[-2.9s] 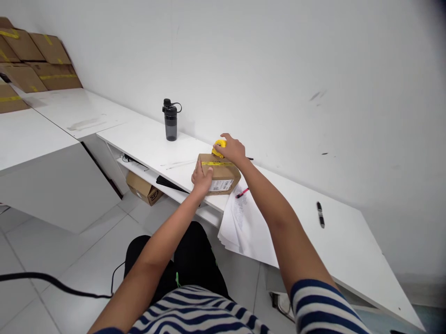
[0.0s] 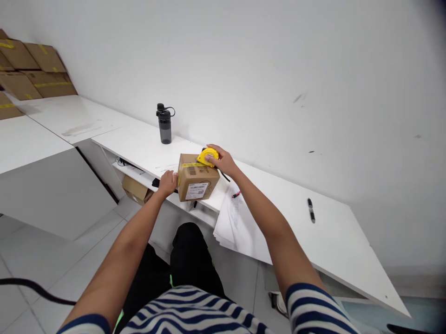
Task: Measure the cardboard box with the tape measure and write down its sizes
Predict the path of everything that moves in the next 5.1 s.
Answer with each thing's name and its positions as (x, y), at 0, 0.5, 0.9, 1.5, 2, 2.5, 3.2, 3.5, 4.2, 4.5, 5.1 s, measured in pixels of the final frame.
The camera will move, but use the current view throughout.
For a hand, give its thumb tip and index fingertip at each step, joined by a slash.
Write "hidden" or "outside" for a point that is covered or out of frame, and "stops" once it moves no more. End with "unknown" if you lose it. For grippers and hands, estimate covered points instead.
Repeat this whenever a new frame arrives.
yellow tape measure: (208, 157) (191, 161) (192, 160) (189, 162) (220, 165) (225, 165) (219, 161) (229, 206) (234, 205) stops
red and black pen: (236, 195) (236, 195) (236, 195) (236, 195) (236, 195) (236, 195) (236, 195) (236, 195) (268, 197) (261, 198) (263, 199)
right hand: (207, 156)/(207, 146) (189, 165)/(189, 151) (190, 164)/(189, 153) (187, 166)/(183, 157) (219, 171)/(217, 165) (223, 170)/(221, 159) (215, 168)/(221, 150) (252, 211)/(237, 192) (257, 185)/(251, 192) (248, 190)/(251, 201) (248, 193)/(252, 203)

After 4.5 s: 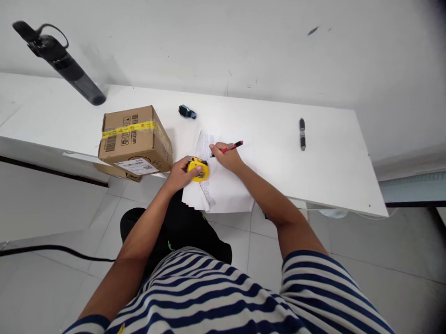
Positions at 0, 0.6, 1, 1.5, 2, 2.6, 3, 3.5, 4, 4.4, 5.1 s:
small cardboard box with yellow tape and white label: (136, 141) (136, 141) (136, 141) (136, 141) (136, 141) (136, 141) (136, 141) (136, 141) (136, 141) (136, 141) (145, 151)
yellow tape measure: (198, 169) (199, 170) (199, 171) (199, 170) (199, 171) (197, 173) (185, 179) (127, 169) (162, 123) (163, 125) (126, 104)
red and black pen: (228, 148) (229, 149) (228, 150) (229, 150) (229, 150) (227, 150) (199, 172) stops
left hand: (202, 167)/(200, 163) (201, 169)/(198, 164) (201, 169)/(199, 164) (202, 169)/(199, 165) (202, 168)/(198, 165) (200, 170)/(195, 169) (184, 172)/(184, 170) (101, 183)/(107, 169) (102, 135)/(103, 147) (108, 138)/(117, 153) (114, 145)/(102, 133)
right hand: (209, 144)/(216, 155) (211, 148)/(218, 158) (211, 148)/(217, 159) (211, 148)/(220, 159) (212, 147)/(222, 157) (221, 141)/(220, 141) (201, 148)/(198, 135) (132, 184)/(131, 149) (162, 136)/(158, 110) (164, 137)/(157, 111) (114, 108)/(128, 86)

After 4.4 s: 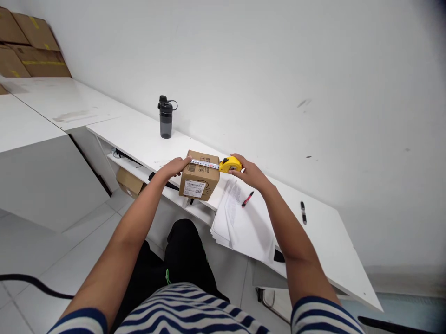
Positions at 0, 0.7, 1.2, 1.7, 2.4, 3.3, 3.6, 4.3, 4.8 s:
small cardboard box with yellow tape and white label: (200, 175) (204, 175) (205, 177) (206, 176) (206, 176) (206, 176) (206, 176) (199, 176) (197, 186)
yellow tape measure: (231, 165) (218, 147) (201, 148) (220, 176) (223, 183) (223, 179) (223, 178) (220, 153) (186, 163)
left hand: (191, 158)/(186, 168) (197, 163)/(184, 154) (201, 169)/(185, 160) (206, 175)/(215, 164) (206, 168)/(212, 163) (204, 169)/(210, 161) (204, 169)/(210, 161) (182, 176)/(187, 161) (178, 181)/(182, 179)
right hand: (230, 171)/(229, 156) (214, 147)/(222, 140) (200, 149)/(201, 139) (219, 179)/(219, 168) (220, 184)/(223, 172) (219, 182)/(226, 168) (219, 181)/(226, 168) (218, 160)/(223, 143) (187, 166)/(186, 150)

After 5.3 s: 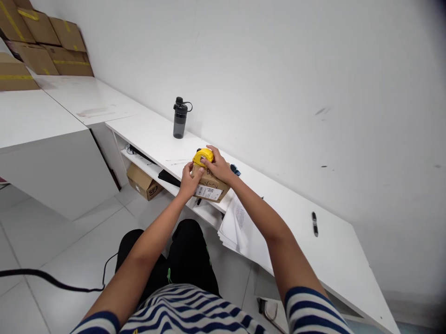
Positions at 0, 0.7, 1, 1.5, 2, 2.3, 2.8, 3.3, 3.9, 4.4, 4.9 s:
small cardboard box with yellow tape and white label: (212, 184) (213, 181) (214, 180) (214, 180) (214, 180) (214, 180) (218, 179) (214, 169) stops
yellow tape measure: (203, 158) (207, 161) (232, 172) (241, 178) (244, 183) (245, 181) (216, 154) (252, 214) (246, 205) (243, 196) (242, 196)
red and black pen: (259, 204) (259, 204) (259, 204) (259, 204) (259, 204) (259, 204) (259, 204) (259, 204) (279, 205) (273, 203) (272, 203)
left hand: (201, 169)/(193, 162) (197, 167)/(198, 159) (198, 168)/(199, 161) (198, 166)/(199, 160) (198, 166)/(199, 159) (199, 166)/(200, 159) (212, 162)/(201, 153) (262, 220)/(255, 206) (255, 205)/(248, 204) (247, 192)/(247, 196) (248, 192)/(248, 196)
right hand: (202, 160)/(205, 145) (208, 161)/(202, 151) (234, 174)/(227, 163) (243, 182)/(238, 168) (247, 188)/(243, 173) (244, 187)/(244, 170) (219, 159)/(222, 144) (282, 220)/(255, 203) (268, 192)/(265, 200) (259, 196)/(256, 205) (259, 197)/(255, 205)

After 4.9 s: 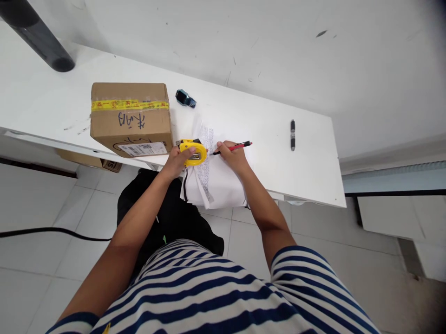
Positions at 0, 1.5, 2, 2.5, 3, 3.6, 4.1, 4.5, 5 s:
yellow tape measure: (192, 153) (191, 153) (190, 153) (192, 169) (86, 97) (110, 108) (179, 106) (100, 105) (108, 66)
red and black pen: (233, 148) (232, 147) (234, 146) (212, 144) stops
left hand: (196, 147)/(201, 148) (194, 148)/(200, 150) (194, 149)/(200, 149) (201, 173)/(198, 159) (30, 120)/(33, 97) (101, 132)/(88, 115) (99, 129)/(91, 112) (100, 130)/(93, 114) (105, 136)/(92, 115)
right hand: (217, 143)/(216, 153) (219, 142)/(217, 153) (220, 141)/(219, 153) (216, 142)/(214, 129) (66, 116)/(104, 102) (110, 124)/(125, 108) (180, 121)/(184, 107) (106, 117)/(117, 105) (97, 72)/(122, 72)

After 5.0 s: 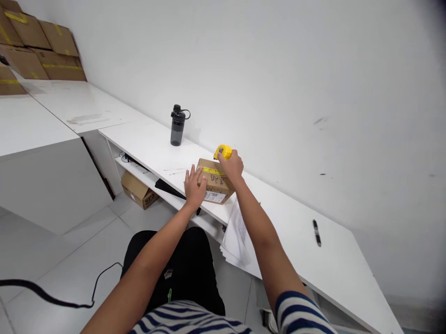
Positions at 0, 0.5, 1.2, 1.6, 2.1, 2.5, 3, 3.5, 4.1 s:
yellow tape measure: (223, 153) (215, 158) (219, 159) (218, 169) (219, 179) (216, 178) (217, 189) stops
left hand: (204, 178)/(202, 167) (201, 179)/(202, 171) (202, 177)/(202, 170) (201, 176)/(202, 169) (211, 165)/(210, 162) (216, 164)/(215, 160) (218, 163)/(217, 161) (219, 166)/(216, 162) (220, 167)/(216, 162)
right hand: (219, 154)/(226, 156) (212, 161)/(220, 153) (213, 160)/(222, 154) (212, 173)/(222, 164) (212, 180)/(225, 170) (211, 182)/(224, 170) (208, 189)/(224, 181) (211, 190)/(225, 178) (212, 188)/(227, 184)

